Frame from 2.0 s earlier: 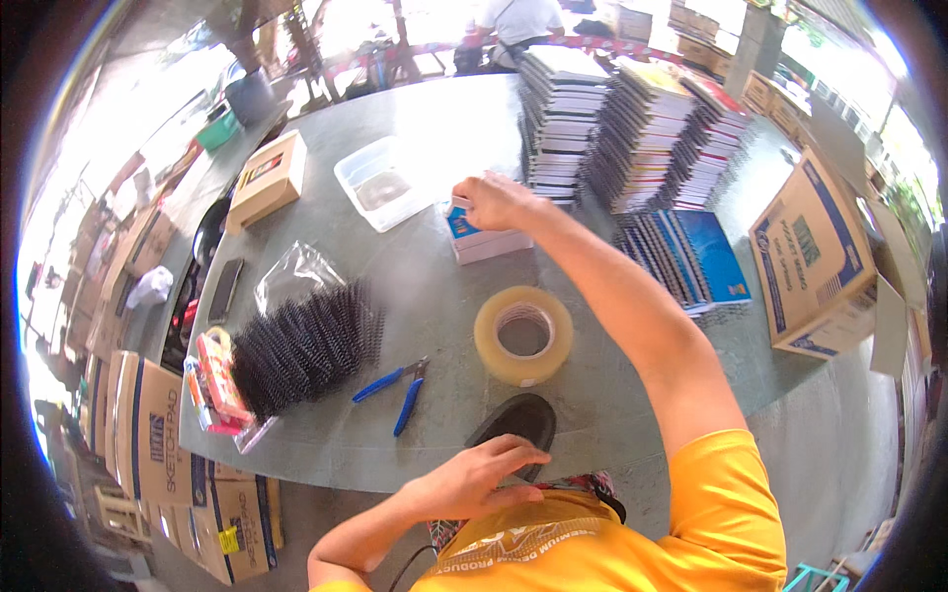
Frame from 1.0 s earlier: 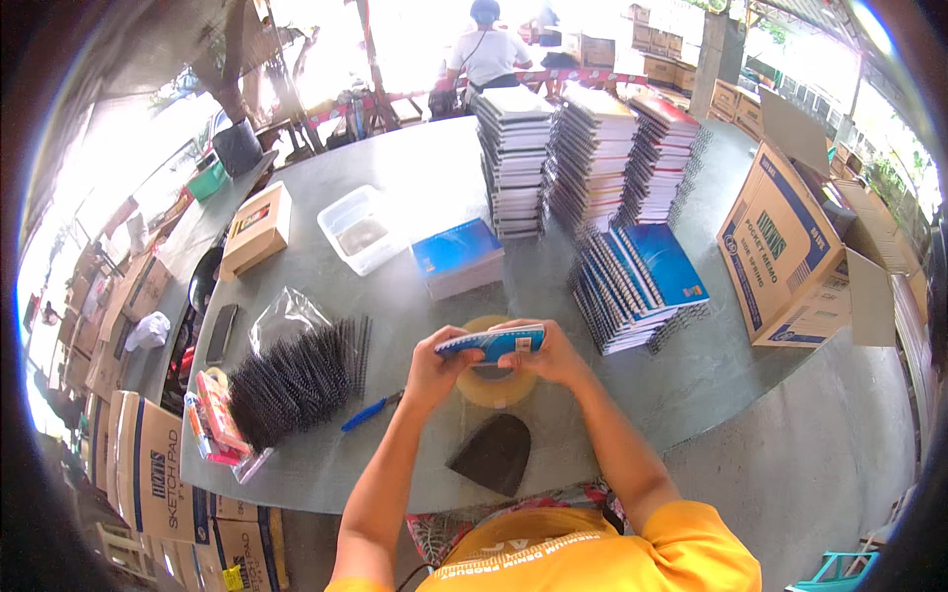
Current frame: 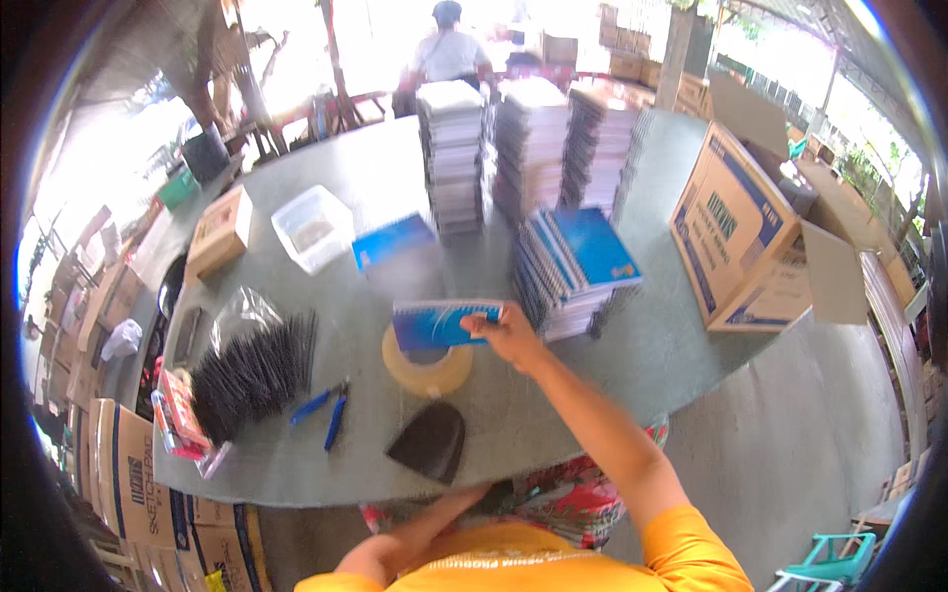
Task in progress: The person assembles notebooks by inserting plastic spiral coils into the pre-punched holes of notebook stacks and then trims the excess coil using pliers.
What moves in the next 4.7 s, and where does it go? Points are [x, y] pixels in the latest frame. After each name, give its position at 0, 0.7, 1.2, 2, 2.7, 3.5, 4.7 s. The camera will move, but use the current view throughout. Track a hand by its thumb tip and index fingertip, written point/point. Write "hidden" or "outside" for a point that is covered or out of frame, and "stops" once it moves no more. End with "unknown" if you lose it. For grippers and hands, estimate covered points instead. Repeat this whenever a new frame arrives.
blue pocket notebook: [444, 324] [454, 335] [451, 340] [468, 343] [491, 339] [487, 341] [428, 347]
left hand: [491, 469]/[489, 463] [443, 498]/[440, 495] [448, 454]/[444, 453] [450, 479]/[448, 475] [469, 489]/[469, 485] [473, 494]/[472, 490] [414, 373]/[407, 359]
right hand: [460, 322]/[454, 317] [467, 347]/[463, 336] [461, 353]/[453, 336] [481, 353]/[479, 340] [503, 350]/[504, 340] [500, 353]/[501, 343] [428, 350]/[423, 323]

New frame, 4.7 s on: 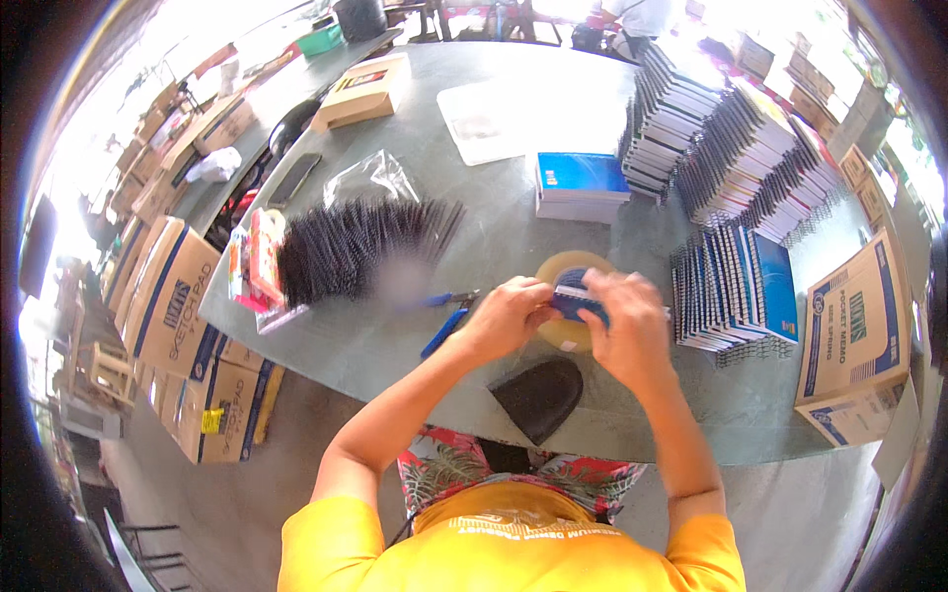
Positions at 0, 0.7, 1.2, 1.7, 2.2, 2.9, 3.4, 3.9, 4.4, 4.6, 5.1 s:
blue pocket notebook: [584, 300] [592, 278] [584, 276] [585, 279] [599, 282] [597, 284] [593, 282] [594, 287] stops
black spiral coil: hidden hidden [452, 221] [455, 211] [503, 271] [508, 271] [515, 271] hidden hidden hidden [555, 264]
black rubber pad: [539, 398] [539, 398] [539, 398] [539, 398] [539, 398] [539, 398] [548, 398] [525, 272] [561, 302] [570, 300] [580, 334]
left hand: [551, 317]/[549, 299] [442, 238]/[431, 234] [442, 232]/[437, 225] [413, 182]/[427, 185] [527, 273]/[526, 264] [530, 280]/[527, 262] [546, 364]/[550, 341] [513, 275]/[536, 239] [547, 292]/[569, 269] [555, 293]/[578, 270] [577, 304]/[596, 291]
right hand: [590, 305]/[599, 277] [582, 273]/[582, 268] [574, 270]/[575, 264] [573, 271]/[573, 264] [559, 279]/[572, 270] [558, 278]/[559, 265] [561, 277]/[567, 260] [593, 298]/[591, 278] [592, 303]/[590, 282] [591, 304]/[588, 281] [590, 306]/[581, 281]

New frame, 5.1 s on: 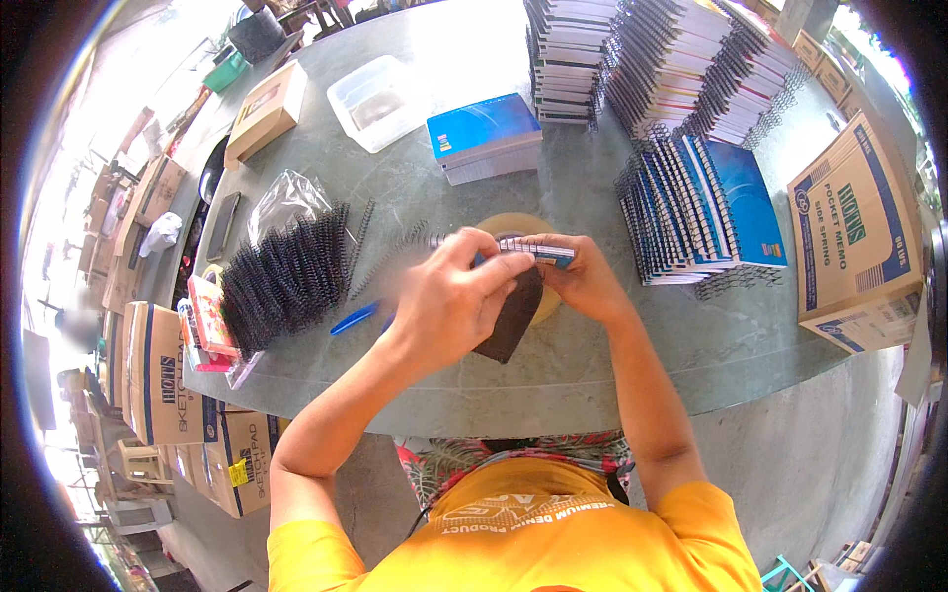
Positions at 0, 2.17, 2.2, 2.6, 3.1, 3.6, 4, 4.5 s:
blue pocket notebook: [530, 255] [478, 268] [481, 261] [512, 135] [728, 195] [718, 193] [717, 188] [739, 191]
black spiral coil: [467, 241] hidden hidden [492, 107] [601, 148] [670, 185] [679, 184] [711, 191]
black rubber pad: [507, 317] [507, 393] stops
left hand: [499, 282]/[515, 262] [555, 272]/[561, 257] [556, 270]/[563, 255] [476, 151]/[484, 104] [761, 291]/[774, 212] [694, 166]/[655, 136] [679, 168]/[650, 138] [464, 147]/[462, 142]
right hand: [523, 273]/[508, 247] [540, 277]/[534, 265] [540, 279]/[534, 264] [769, 230]/[760, 195] [780, 209]/[760, 179] [743, 160]/[744, 123] [735, 157]/[755, 139] [549, 234]/[538, 211]

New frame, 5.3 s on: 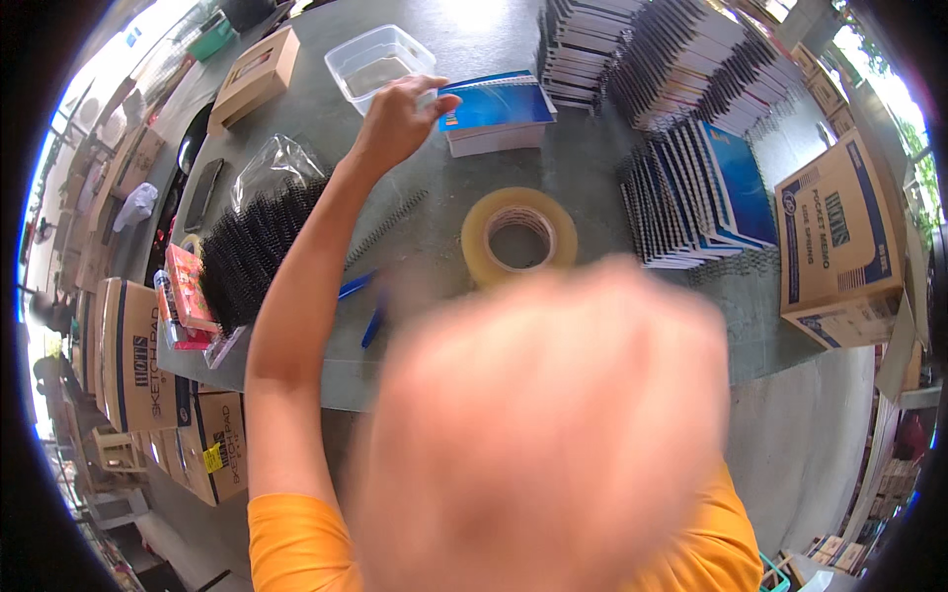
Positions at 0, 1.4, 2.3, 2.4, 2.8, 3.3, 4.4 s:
blue pocket notebook: [495, 102] [462, 107] [520, 227] [520, 228] [483, 229] [490, 223] [488, 230]
black spiral coil: [385, 228] [385, 228] [385, 228] [385, 228] [385, 228] [392, 205] [411, 229]
left hand: [453, 100]/[440, 84] [439, 225]/[441, 215] [492, 249]/[487, 228] [496, 228]/[486, 208] [498, 254]/[491, 235] [414, 202]/[410, 191] [445, 213]/[441, 232]
right hand: [405, 495]/[331, 504] [471, 109]/[446, 107] [537, 228]/[546, 190] [534, 228]/[540, 194] [486, 232]/[492, 201] [501, 224]/[494, 209] [504, 231]/[469, 211]

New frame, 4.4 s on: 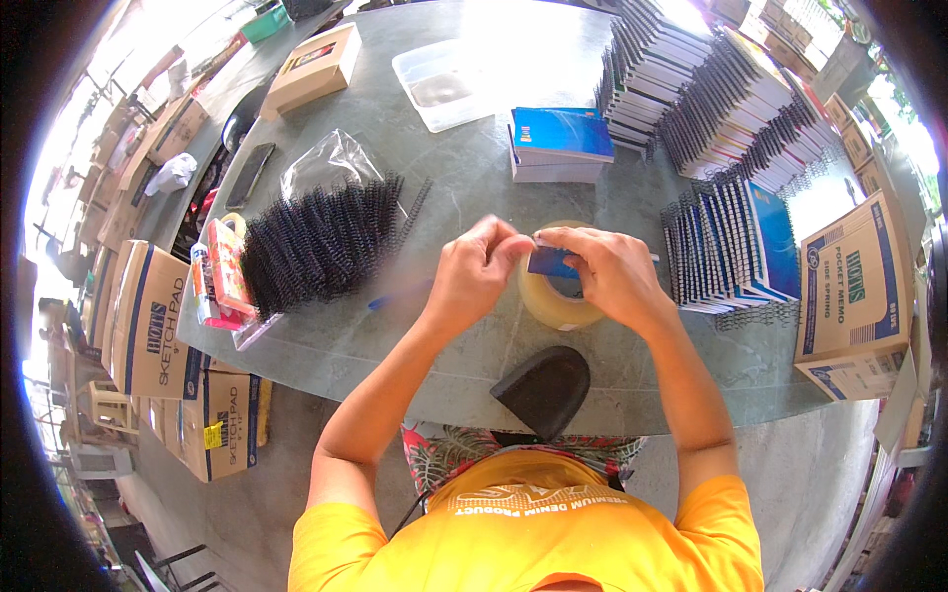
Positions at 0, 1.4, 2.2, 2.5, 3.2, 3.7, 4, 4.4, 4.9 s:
blue pocket notebook: [570, 262] [579, 262] [587, 272] [589, 267] [576, 270] [582, 259] [574, 271] [572, 267] [579, 270]
black spiral coil: [489, 246] hidden [452, 240] [469, 244] [504, 255] [519, 252] [528, 251] [530, 246] hidden
black rubber pad: [544, 391] [521, 255] [532, 303] [522, 264] [545, 362] [524, 357] [524, 357] [524, 357] [530, 277]
left hand: [522, 236]/[512, 253] [496, 245]/[514, 215] [514, 282]/[533, 250] [514, 260]/[531, 233] [557, 352]/[566, 321] [514, 254]/[518, 232] [521, 253]/[516, 234] [536, 259]/[515, 229] [508, 255]/[517, 218]
right hand: [572, 262]/[543, 238] [580, 267]/[581, 249] [586, 276]/[584, 251] [585, 277]/[583, 254] [586, 277]/[587, 246] [580, 267]/[574, 246] [578, 268]/[580, 250] [580, 262]/[581, 246] [581, 260]/[583, 253]

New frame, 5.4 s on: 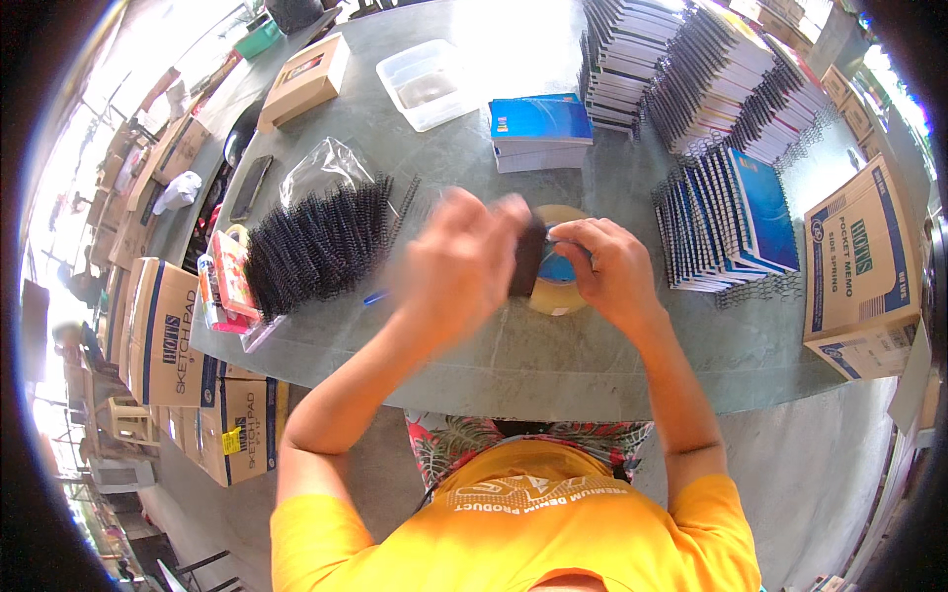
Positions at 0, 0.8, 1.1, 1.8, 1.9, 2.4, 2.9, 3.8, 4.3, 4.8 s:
blue pocket notebook: [561, 258] [545, 266] [546, 256] [540, 268] [539, 269] [547, 258] [561, 249] [591, 264] [533, 269] [578, 270]
black spiral coil: hidden [475, 238] [475, 233] [462, 231] [475, 234] [468, 234] [489, 218] [479, 243] [473, 256] [550, 260]
black rubber pad: [520, 256] [512, 357] [512, 357] [512, 357] [512, 357] [512, 357] [520, 322] [543, 279] [521, 351] [521, 351]
blue-handled pliers: [376, 299] [425, 302] [457, 314] [501, 260] [504, 258] [503, 270] [407, 285] stops
left hand: [505, 245]/[516, 216] [415, 333]/[428, 275] [427, 335]/[441, 303] [488, 289]/[470, 261] [490, 287]/[470, 257] [487, 292]/[470, 272] [499, 318]/[500, 268] [534, 259]/[561, 224] outside [565, 308]/[573, 278]
right hand: [560, 248]/[558, 237] [540, 244]/[544, 234] [545, 246]/[548, 233] [532, 251]/[537, 238] [534, 252]/[539, 237] [543, 259]/[550, 229] [574, 260]/[573, 236] [570, 274]/[567, 246] [547, 283]/[546, 265] [566, 280]/[564, 255]

